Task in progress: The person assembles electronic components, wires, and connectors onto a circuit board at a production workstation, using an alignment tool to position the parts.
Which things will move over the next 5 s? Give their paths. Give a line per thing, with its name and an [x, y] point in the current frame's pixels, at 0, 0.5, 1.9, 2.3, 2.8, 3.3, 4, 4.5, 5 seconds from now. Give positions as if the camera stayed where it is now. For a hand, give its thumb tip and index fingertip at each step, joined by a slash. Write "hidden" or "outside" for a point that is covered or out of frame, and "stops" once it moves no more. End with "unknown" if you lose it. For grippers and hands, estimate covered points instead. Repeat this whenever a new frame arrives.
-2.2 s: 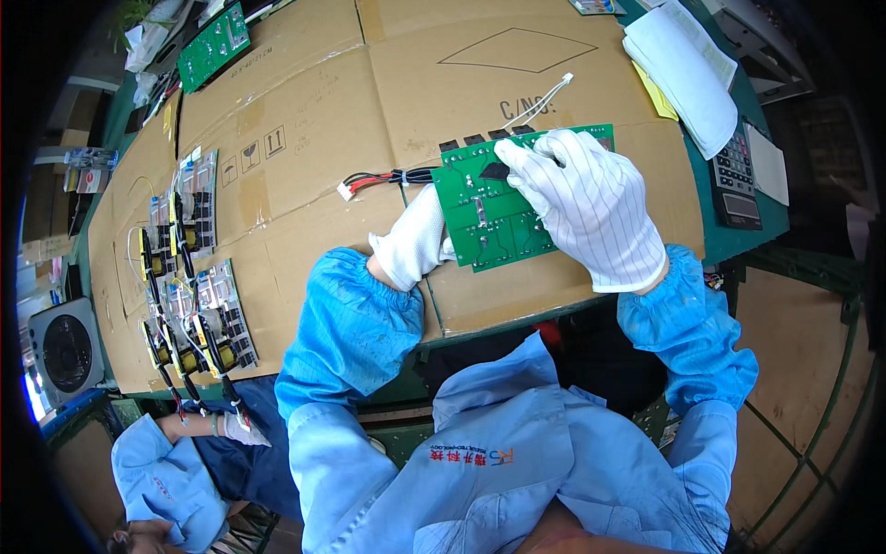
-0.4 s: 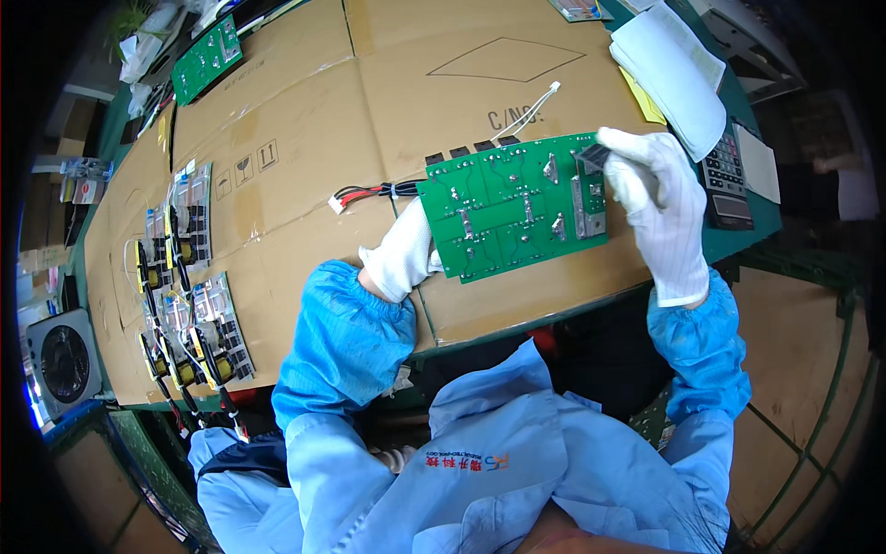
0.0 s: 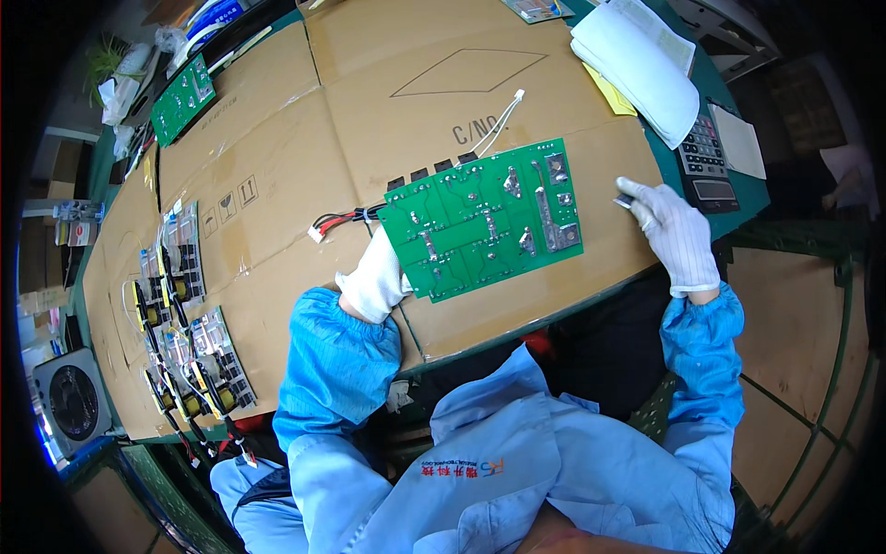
green circuit board with wires: [485, 220] [484, 217] [482, 229] [483, 227] [484, 225] [484, 223] [483, 222] [482, 202] [481, 202]
small dark flat blade tool: [624, 201] hidden [615, 152] [615, 151] [613, 145] [612, 144] [608, 144] [524, 273] [521, 284]
right hand: [645, 202]/[637, 178] [651, 218]/[639, 186] [579, 181]/[564, 163] [580, 178]/[564, 161] [576, 172]/[562, 160] [575, 169]/[562, 160] [575, 168]/[566, 148] [506, 278]/[492, 261] [520, 292]/[489, 275]

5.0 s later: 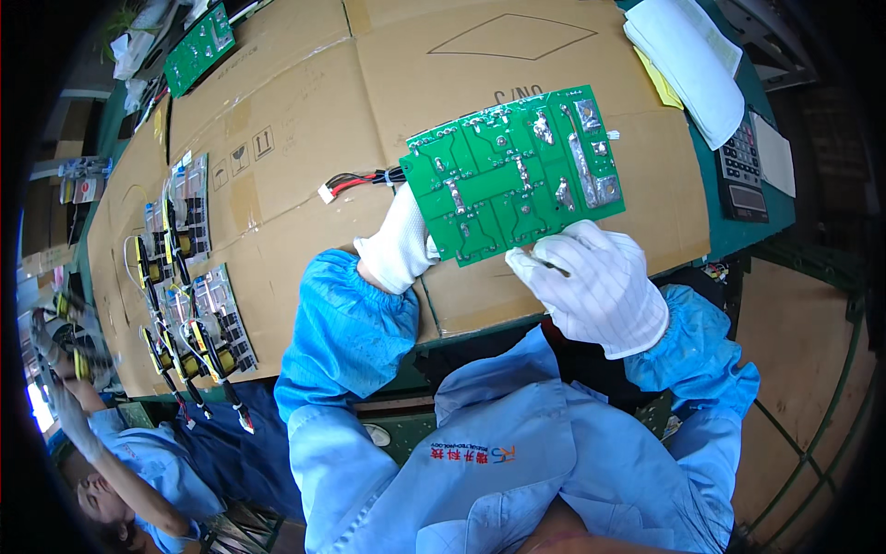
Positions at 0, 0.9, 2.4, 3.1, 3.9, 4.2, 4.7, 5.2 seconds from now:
green circuit board with wires: [515, 173] [514, 169] [498, 189] [495, 191] [496, 199] [496, 197] [497, 215] [491, 213]
small dark flat blade tool: [554, 267] [550, 280] [626, 322] [666, 200] [623, 194] [610, 188] [638, 184] [633, 194]
left hand: [443, 156]/[479, 160] [435, 159]/[471, 160] [414, 160]/[458, 155] [424, 152]/[474, 149] [422, 157]/[469, 157] [427, 164]/[467, 159] [409, 185]/[447, 174] [407, 175]/[454, 169]
right hand: [550, 275]/[522, 253] [541, 290]/[516, 271] [580, 344]/[586, 325] [631, 235]/[637, 210] [634, 200]/[637, 176] [629, 201]/[636, 175] [650, 195]/[651, 169] [649, 206]/[652, 191]

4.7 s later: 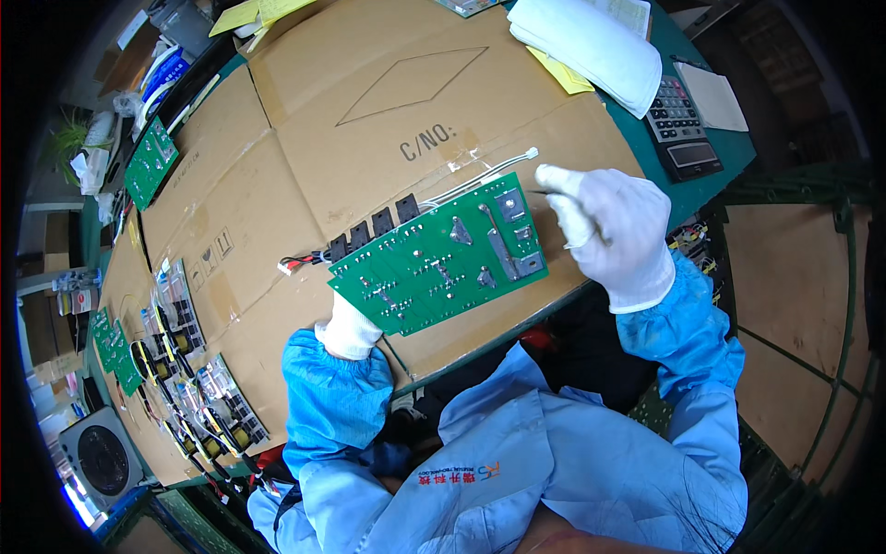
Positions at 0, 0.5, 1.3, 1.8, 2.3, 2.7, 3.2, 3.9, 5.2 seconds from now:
green circuit board with wires: [439, 256] [435, 255] [435, 255] [434, 257] [434, 269] [435, 260] [436, 258] [432, 258] [414, 265]
small dark flat blade tool: [543, 193] [545, 202] [534, 206] [532, 205] [537, 225] [534, 211] [535, 205] [532, 207] [549, 203]
left hand: [353, 251]/[383, 232] [351, 242]/[389, 225] [347, 239]/[392, 219] [340, 242]/[385, 222] [340, 240]/[387, 219] [347, 241]/[389, 220] [352, 252]/[394, 232] [340, 239]/[391, 217] [368, 254]/[370, 211]
right hand: [561, 199]/[550, 174] [564, 209]/[565, 192] [551, 215]/[556, 204] [541, 212]/[551, 209] [550, 236]/[557, 221] [551, 215]/[554, 208] [549, 212]/[552, 203] [552, 215]/[550, 203] [583, 206]/[580, 201]

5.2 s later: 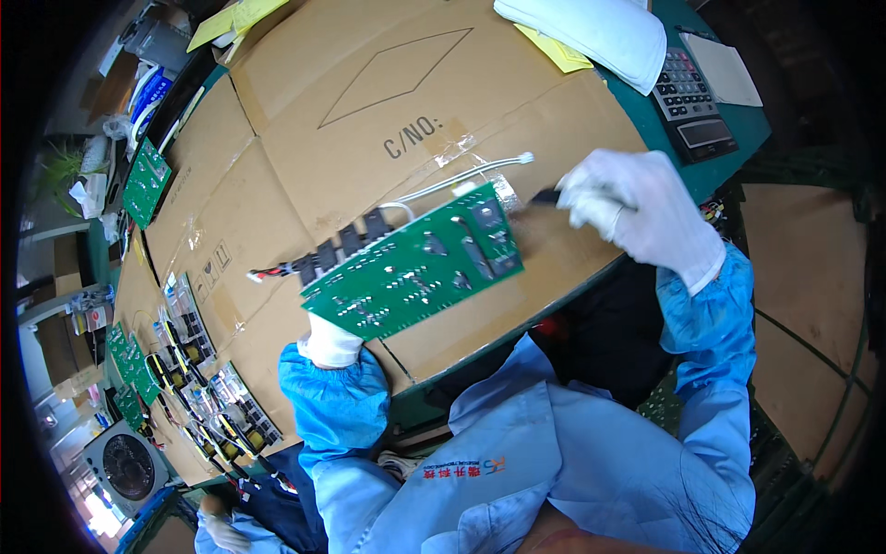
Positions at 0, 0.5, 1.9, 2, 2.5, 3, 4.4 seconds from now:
green circuit board with wires: [413, 263] [318, 280] [285, 296] [295, 308] [307, 357] [300, 347] [298, 364]
small dark flat blade tool: [545, 197] [561, 132] [530, 141] [523, 155] [478, 281] [473, 298] [476, 304]
left hand: [365, 255]/[363, 212] [204, 256]/[202, 207] [239, 279]/[236, 261] [218, 284]/[238, 277] [243, 322]/[253, 315] [231, 310]/[256, 291] [237, 319]/[263, 311]
right hand: [583, 199]/[580, 193] [592, 146]/[589, 132] [556, 173]/[540, 133] [549, 163]/[526, 122] [505, 265]/[466, 224] [496, 285]/[461, 242] [497, 288]/[460, 246]

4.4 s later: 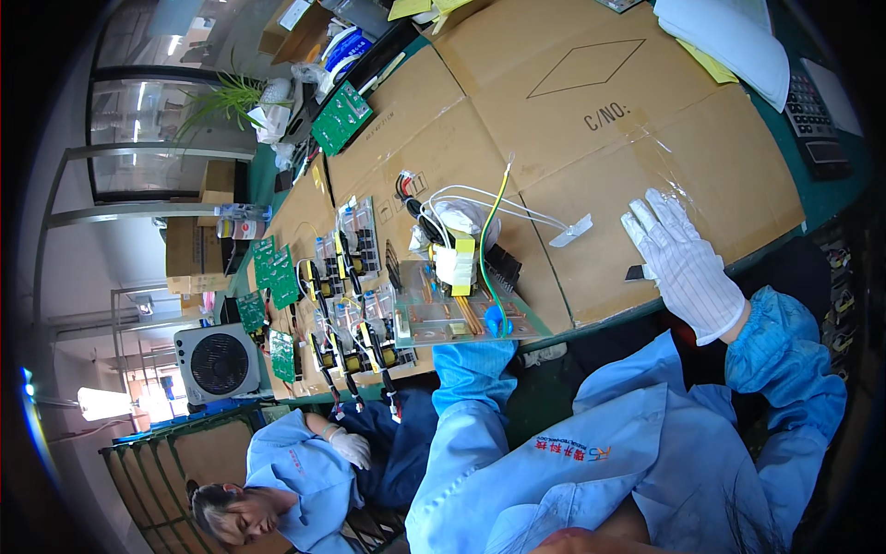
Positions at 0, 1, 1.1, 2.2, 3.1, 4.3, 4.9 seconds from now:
green circuit board with wires: [462, 294] [508, 206] [513, 203] [590, 208] [600, 214] stops
small dark flat blade tool: [637, 273] [683, 259] [684, 257] [693, 171] [700, 172] [699, 184] [699, 184]
left hand: [417, 239]/[446, 237] [465, 200]/[480, 186] [478, 199]/[484, 182] [535, 202]/[556, 193] [552, 218]/[563, 207] [535, 208]/[558, 202] [537, 214]/[556, 205]
right hand: [656, 263]/[633, 216] [674, 323]/[645, 290] [678, 313]/[652, 278] [670, 185]/[657, 183] [673, 182]/[664, 184] [678, 196]/[662, 185] [675, 199]/[664, 189]

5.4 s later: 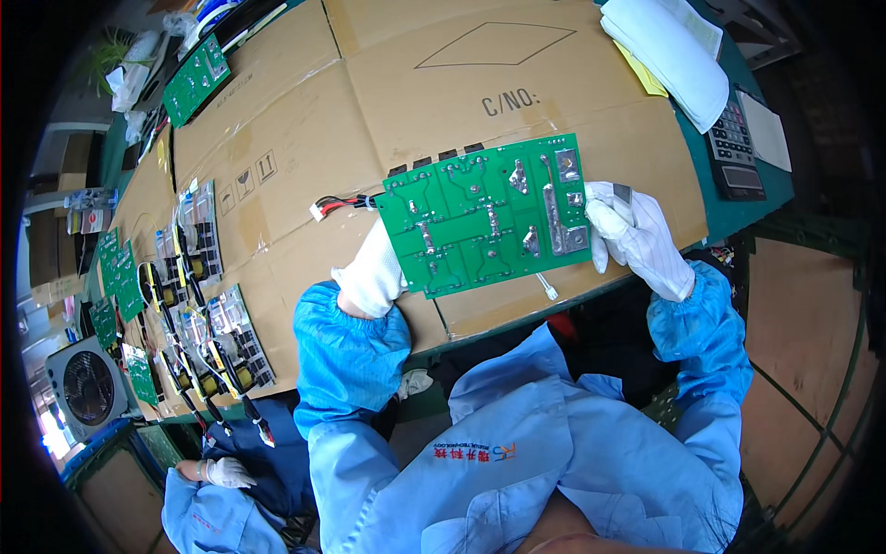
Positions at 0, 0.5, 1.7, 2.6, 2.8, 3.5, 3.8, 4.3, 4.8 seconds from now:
green circuit board with wires: [486, 215] [491, 211] [509, 238] [515, 221] [515, 221] [515, 221] [525, 208] [791, 223] [694, 369]
small dark flat blade tool: [622, 194] [626, 183] [671, 179] [717, 179] [722, 189] [591, 239] hidden hidden hidden
left hand: [409, 207]/[433, 193] [411, 201]/[439, 190] [479, 256]/[481, 198] [415, 216]/[391, 134] [376, 183]/[373, 136] [386, 171]/[382, 135] [377, 165]/[374, 135] [351, 160]/[346, 135] [338, 159]/[337, 136]
right hand: [596, 204]/[572, 191] [596, 195]/[573, 193] [632, 173]/[605, 143] [685, 148]/[671, 100] [685, 159]/[663, 114] [548, 225]/[533, 174] [512, 229]/[497, 209] [781, 241]/[812, 235] [697, 362]/[692, 370]

